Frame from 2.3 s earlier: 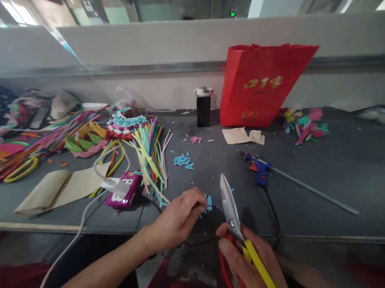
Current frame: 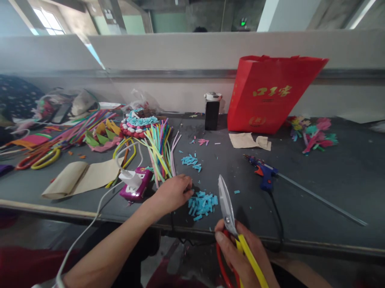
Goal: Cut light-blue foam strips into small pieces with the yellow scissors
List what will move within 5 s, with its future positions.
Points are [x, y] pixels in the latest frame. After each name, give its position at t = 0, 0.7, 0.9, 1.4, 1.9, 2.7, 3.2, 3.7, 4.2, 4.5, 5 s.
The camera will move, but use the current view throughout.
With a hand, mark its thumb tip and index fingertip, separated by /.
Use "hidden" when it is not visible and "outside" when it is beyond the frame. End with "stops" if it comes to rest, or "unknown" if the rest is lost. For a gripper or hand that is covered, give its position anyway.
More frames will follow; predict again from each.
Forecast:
scissors with yellow and red handles: [232, 229] [226, 233] [226, 234] [226, 235] [238, 227] [223, 221] [222, 221] [222, 224] [223, 225] [224, 224] [238, 229]
small light-blue foam piece: hidden hidden [197, 189] [200, 191] [204, 181] [202, 184] [201, 186] [201, 188] [201, 190] [199, 189] [211, 203]
left hand: [191, 192]/[190, 192] [192, 192]/[195, 190] [195, 192]/[198, 189] [201, 192]/[197, 193] [203, 185]/[201, 184] [205, 191]/[201, 193] [205, 192]/[200, 195] [202, 198]/[199, 196] [201, 199]/[199, 196] [200, 196]/[197, 194] [208, 211]/[207, 209]
right hand: [217, 231]/[216, 237] [213, 237]/[212, 240] [213, 237]/[212, 240] [214, 238]/[213, 240] [222, 228]/[224, 216] [224, 224]/[222, 209] [222, 225]/[221, 210] [223, 228]/[221, 213] [224, 229]/[222, 214] [220, 227]/[223, 213] [224, 225]/[225, 216]

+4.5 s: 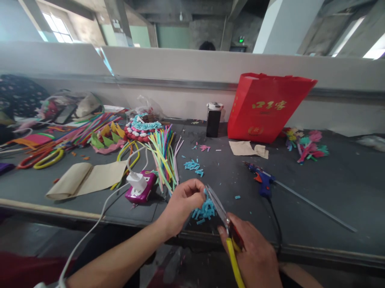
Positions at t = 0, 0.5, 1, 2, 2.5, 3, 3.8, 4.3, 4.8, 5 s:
scissors with yellow and red handles: [228, 226] [241, 231] [241, 231] [247, 227] [231, 230] [229, 229] [228, 227] [247, 230] [241, 238] [245, 233]
small light-blue foam piece: [206, 192] [217, 205] [221, 232] [220, 204] [212, 190] [211, 190] [209, 190] [223, 218] [223, 227] [223, 227]
left hand: [206, 198]/[204, 197] [214, 212]/[212, 211] [216, 238]/[215, 233] [222, 210]/[218, 211] [213, 195]/[210, 197] [213, 196]/[210, 201] [212, 196]/[208, 199] [221, 224]/[220, 226] [220, 233]/[218, 232] [220, 235]/[218, 231]
right hand: [224, 229]/[226, 217] [228, 227]/[229, 219] [225, 232]/[222, 227] [230, 225]/[229, 219] [224, 230]/[229, 217] [226, 230]/[227, 218] [226, 229]/[226, 219] [231, 231]/[228, 222] [227, 237]/[224, 238] [230, 233]/[226, 229]

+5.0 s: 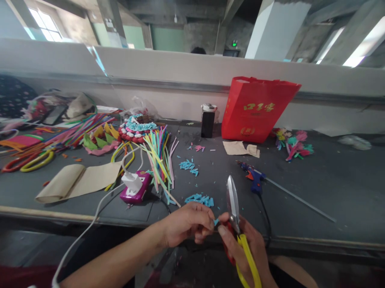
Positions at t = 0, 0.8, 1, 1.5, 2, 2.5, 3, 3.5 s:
scissors with yellow and red handles: [236, 226] [234, 227] [232, 225] [222, 234] [221, 236] [227, 266] [226, 285] outside
small light-blue foam piece: [216, 222] [216, 214] [216, 212] [203, 190] [205, 195] [214, 221] [215, 243] [219, 254]
left hand: [213, 230]/[211, 226] [218, 229]/[214, 232] [216, 218]/[212, 220] [205, 195]/[202, 197] [207, 200]/[204, 205] [216, 231]/[213, 236] [218, 252]/[214, 256] [222, 263]/[218, 269]
right hand: [222, 228]/[219, 224] [221, 226]/[220, 230] [220, 224]/[218, 222] [214, 234]/[216, 227] [216, 237]/[218, 227] [227, 267]/[225, 248] outside/[223, 266] outside/[214, 282]

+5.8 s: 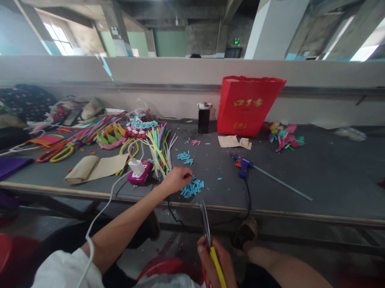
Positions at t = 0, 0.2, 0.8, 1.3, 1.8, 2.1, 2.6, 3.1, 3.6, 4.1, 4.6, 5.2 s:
scissors with yellow and red handles: hidden [208, 242] [211, 243] [212, 244] [211, 245] [211, 244] [211, 245] [211, 246] [211, 246] [213, 244] [220, 240] [220, 242]
small light-blue foam piece: hidden [191, 173] [205, 210] [205, 213] [202, 218] [202, 219] [202, 220] [202, 221] [203, 221] [205, 223] [206, 237] [207, 243]
left hand: [190, 178]/[192, 180] [189, 176]/[191, 177] [207, 213]/[206, 212] [207, 220]/[205, 219] [207, 223]/[202, 222] [205, 225]/[201, 223] [202, 226]/[202, 227] [204, 225]/[202, 227] [204, 226]/[202, 228] [206, 228]/[202, 230] [200, 245]/[202, 248] [204, 247]/[204, 249]

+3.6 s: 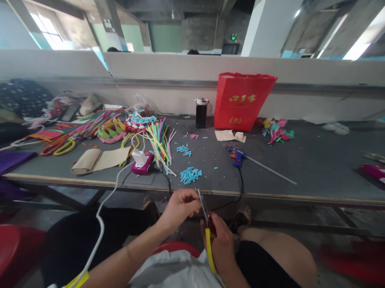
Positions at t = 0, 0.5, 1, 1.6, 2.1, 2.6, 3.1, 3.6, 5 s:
scissors with yellow and red handles: [208, 223] [209, 222] [215, 217] [215, 218] [217, 220] [215, 220] [206, 224] [208, 223] [210, 222]
small light-blue foam piece: [200, 200] [202, 201] [203, 215] [204, 219] [204, 223] [199, 198] [202, 196] [204, 197] [206, 201]
left hand: [201, 204]/[200, 205] [203, 205]/[200, 207] [198, 221]/[199, 224] [201, 224]/[201, 225] [205, 222]/[201, 226] [199, 203]/[197, 206] [202, 200]/[200, 203] [204, 202]/[202, 206] [209, 203]/[204, 209]
right hand: [206, 224]/[205, 214] [205, 222]/[204, 216] [205, 219]/[204, 220] [207, 219]/[205, 223] [207, 220]/[205, 222] [204, 224]/[204, 216] [205, 228]/[203, 215] [207, 228]/[202, 217] [199, 224]/[200, 220]

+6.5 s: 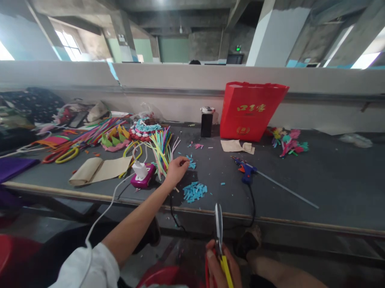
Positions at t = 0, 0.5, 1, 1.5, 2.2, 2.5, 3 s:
small light-blue foam piece: hidden hidden hidden [198, 177] [214, 218] [214, 221] [213, 225]
left hand: [189, 163]/[191, 163] [192, 183]/[196, 185] [193, 180]/[196, 180] [198, 181]/[196, 180] [216, 226]/[213, 223] [216, 229]/[213, 227] [216, 233]/[212, 229]

